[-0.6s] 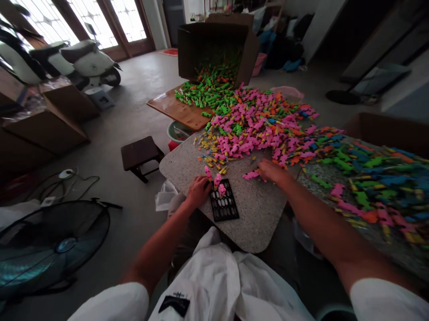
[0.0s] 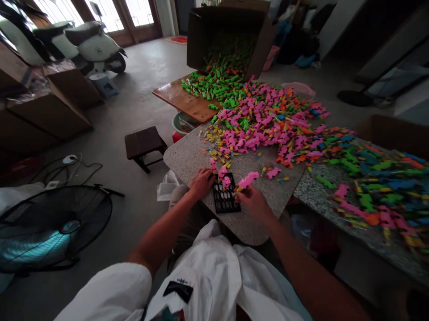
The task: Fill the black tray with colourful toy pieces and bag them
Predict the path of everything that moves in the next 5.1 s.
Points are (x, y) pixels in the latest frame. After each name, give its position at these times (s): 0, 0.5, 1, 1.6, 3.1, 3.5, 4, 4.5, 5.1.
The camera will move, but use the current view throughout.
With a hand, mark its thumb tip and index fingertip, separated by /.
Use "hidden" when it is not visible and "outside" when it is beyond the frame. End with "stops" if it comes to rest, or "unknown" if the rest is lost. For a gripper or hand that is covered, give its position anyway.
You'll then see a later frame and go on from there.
black slotted tray: (226, 193) (226, 193) (225, 192) (228, 190) (245, 205) (245, 205) (245, 205) (245, 205) (228, 192)
pink toy figure: (247, 181) (237, 191) stops
pink toy figure: (273, 173) (273, 173) (273, 173) (269, 171) (245, 179) (244, 184) (243, 196) (259, 190) (243, 199)
left hand: (214, 176)/(215, 174) (215, 177)/(216, 175) (215, 177)/(216, 175) (207, 173)/(208, 167) (239, 186)/(247, 167) (240, 192)/(247, 172) (245, 204)/(244, 185) (210, 187)/(210, 178) (215, 180)/(212, 173)
right hand: (237, 192)/(236, 188) (233, 199)/(232, 199) (231, 199)/(228, 197) (274, 175)/(269, 171) (245, 185)/(241, 178) (246, 189)/(241, 182) (246, 205)/(239, 197) (252, 203)/(250, 203) (238, 207)/(235, 207)

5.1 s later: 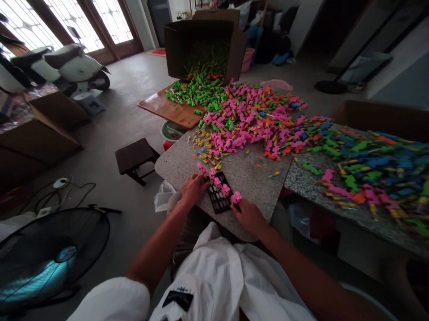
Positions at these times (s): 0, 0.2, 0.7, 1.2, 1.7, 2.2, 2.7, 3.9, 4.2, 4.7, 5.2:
pink toy figure: (236, 198) (231, 200) (228, 205) stops
pink toy with yellow stem: hidden hidden (219, 155) (227, 169) (225, 170) (225, 170) (225, 170) (225, 170) hidden hidden hidden
orange toy figure: hidden hidden hidden hidden (274, 147) (263, 157) (258, 155) (202, 160) (210, 169) (212, 174) (214, 178)
left hand: (208, 183)/(204, 176) (209, 181)/(206, 175) (204, 183)/(206, 176) (204, 185)/(206, 178) (202, 183)/(204, 178) (203, 182)/(204, 176) (194, 164)/(191, 162) (208, 166)/(208, 145) (217, 175)/(221, 155) (216, 180)/(222, 166) (216, 183)/(223, 174)
right hand: (233, 206)/(231, 207) (230, 209)/(228, 210) (216, 152)/(222, 154) (236, 179)/(236, 181) (276, 145)/(273, 148) (266, 161)/(265, 161) (258, 158)/(261, 157) (240, 154)/(241, 156) (226, 172)/(222, 166) (226, 176)/(218, 171) (226, 179)/(217, 175)

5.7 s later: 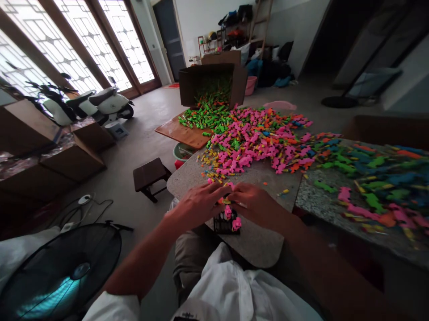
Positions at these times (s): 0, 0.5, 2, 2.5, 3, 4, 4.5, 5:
black slotted tray: (227, 221) (227, 221) (225, 217) (226, 216) (225, 217) (224, 213) stops
orange toy figure: (223, 201) (231, 183) (222, 184) (222, 183) (218, 188) (214, 184) stops
orange toy with blue tip: hidden hidden hidden hidden hidden (293, 165) (272, 181) (257, 172)
left hand: (226, 206)/(232, 189) (206, 196)/(208, 191) (216, 197)/(216, 197) stops
right hand: (232, 202)/(228, 201) (226, 193)/(225, 193) (222, 196)/(222, 197) (223, 197)/(225, 197) (225, 200)/(225, 204) (296, 172)/(291, 167) (283, 177)/(274, 174) (256, 185)/(256, 184)

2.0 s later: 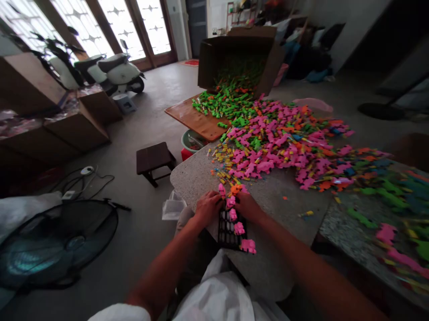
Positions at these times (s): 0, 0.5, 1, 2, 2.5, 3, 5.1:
orange toy figure: (236, 190) (237, 189) (231, 193) (225, 188) stops
orange toy with blue tip: hidden hidden hidden (328, 182) (295, 196) (284, 185) (235, 198)
right hand: (232, 201)/(232, 202) (233, 203)/(235, 204) (234, 207)/(235, 211) (326, 190)/(319, 182) (308, 193)/(297, 186) (277, 199)/(275, 196) unknown

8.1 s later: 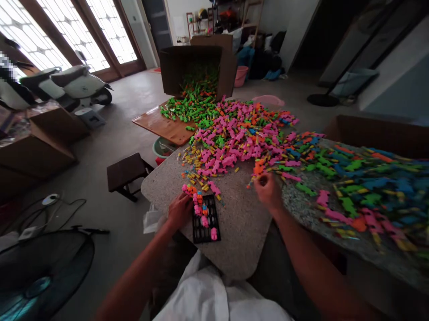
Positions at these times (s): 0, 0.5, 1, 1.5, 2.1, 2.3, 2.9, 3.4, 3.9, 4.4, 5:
orange toy with green tip: (258, 170) (223, 206) (223, 212) (210, 214) (208, 217) stops
orange toy with pink tip: hidden hidden hidden hidden hidden (264, 135) (249, 126) (235, 197) (224, 220) (232, 228) (222, 232)
right hand: (255, 177)/(259, 178) (212, 214)/(210, 211) (217, 225)/(213, 224) (215, 228)/(213, 231) (265, 149)/(260, 148) (265, 140)/(260, 136) (245, 134)/(245, 134) (234, 211)/(236, 206) (225, 232)/(225, 226) (221, 235)/(218, 233) (219, 236)/(214, 236)

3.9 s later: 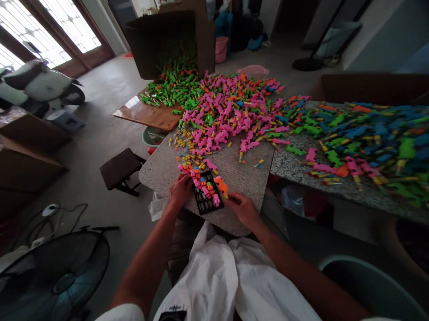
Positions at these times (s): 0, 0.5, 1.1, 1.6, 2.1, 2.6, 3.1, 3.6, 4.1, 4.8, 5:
black slotted tray: (207, 193) (206, 192) (207, 192) (203, 195) (202, 195) (201, 197) (202, 196) (201, 195) (202, 194) (205, 203) (204, 202)
orange toy with pink tip: (222, 186) (231, 194) (221, 198) (215, 203) stops
pink toy with yellow stem: hidden hidden hidden (240, 147) (240, 147) (240, 147) (240, 147) (240, 147) (235, 152) (210, 165) (208, 164)
left hand: (191, 180)/(193, 177) (191, 179)/(193, 176) (192, 179)/(193, 177) (189, 180)/(193, 179) (188, 180)/(192, 182) (186, 182)/(189, 181) (186, 185)/(190, 181) (187, 183)/(190, 183) (188, 181)/(192, 178) (189, 185)/(192, 187) (188, 186)/(188, 186)
right hand: (225, 199)/(224, 196) (222, 204)/(220, 203) (220, 205)/(216, 206) (221, 180)/(220, 181) (231, 134)/(232, 137) (246, 119)/(248, 124) unknown

